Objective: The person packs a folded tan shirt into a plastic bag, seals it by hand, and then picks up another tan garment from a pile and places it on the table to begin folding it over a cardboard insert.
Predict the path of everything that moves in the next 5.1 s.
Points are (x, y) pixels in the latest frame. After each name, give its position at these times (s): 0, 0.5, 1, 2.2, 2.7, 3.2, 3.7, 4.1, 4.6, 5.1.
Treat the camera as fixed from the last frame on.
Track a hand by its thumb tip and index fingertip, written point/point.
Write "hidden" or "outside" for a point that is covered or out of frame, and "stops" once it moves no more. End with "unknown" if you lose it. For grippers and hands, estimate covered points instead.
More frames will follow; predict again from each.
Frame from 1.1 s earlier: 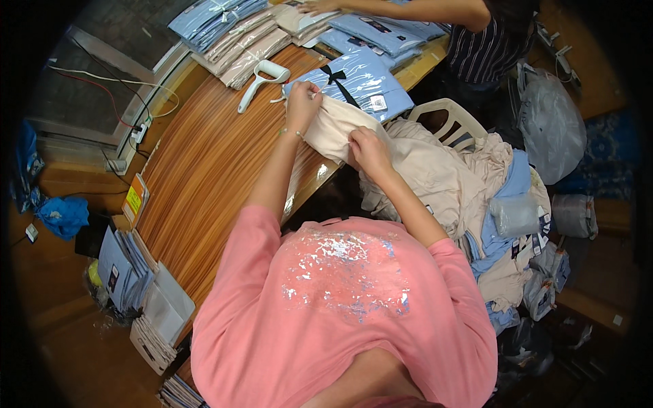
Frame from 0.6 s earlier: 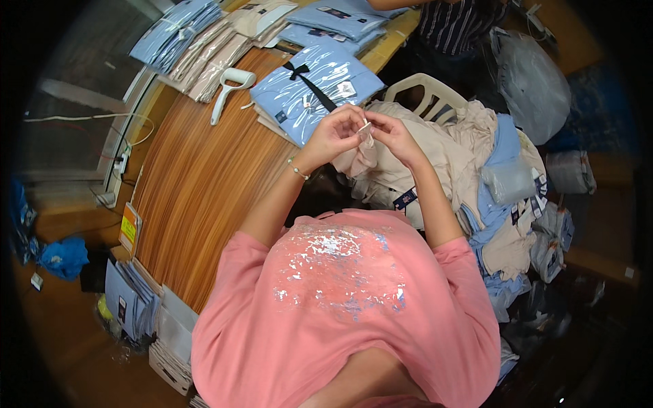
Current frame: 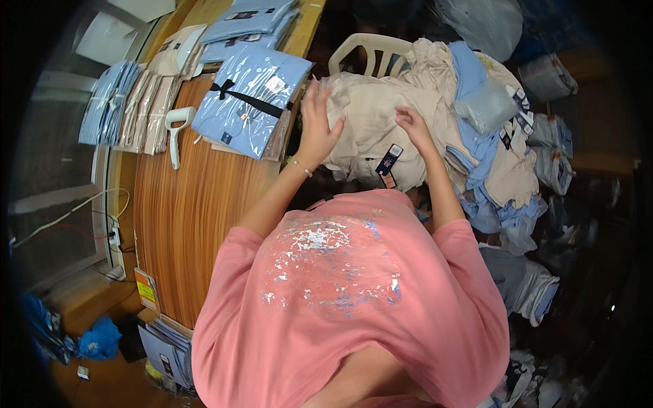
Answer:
tan long-sleeved shirt: (372, 128) (373, 128) (392, 120) (201, 234) (101, 211) (165, 255) (176, 253) (180, 258) (206, 256) (211, 254)
left hand: (342, 120)/(333, 93) (325, 165)/(325, 151) (333, 127)/(336, 123) (157, 328)/(154, 342) (59, 298)/(58, 298) (169, 317)/(157, 322) (232, 314)/(223, 327) (231, 328)/(234, 330) (221, 303)/(212, 305) (174, 307)/(176, 308)
right hand: (394, 121)/(396, 109) (413, 163)/(410, 151) (469, 123)/(467, 121) (224, 18)/(224, 21) unknown

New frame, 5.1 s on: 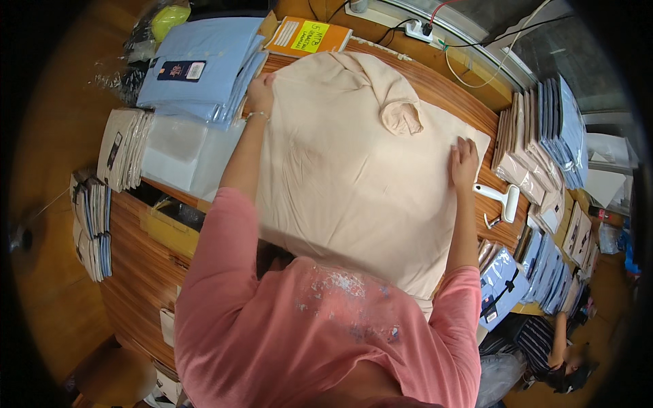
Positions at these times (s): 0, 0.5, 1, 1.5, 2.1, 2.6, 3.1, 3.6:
cardboard insert sheet: (171, 153) (171, 153) (171, 153) (180, 147) (292, 123) (355, 178) (439, 165) (317, 147)
left hand: (276, 78)/(273, 78) (282, 95)/(280, 85) (208, 167)/(203, 159) (176, 178)/(172, 183) (244, 222)/(240, 225) (311, 164)/(317, 159) (278, 106)/(282, 92) (252, 171)/(246, 151)
right hand: (455, 148)/(459, 138) (461, 158)/(471, 142) (439, 223)/(459, 209) (413, 205)/(421, 187) (399, 167)/(363, 150) (402, 211)/(400, 202) (458, 213)/(464, 201) (355, 185)/(360, 167)

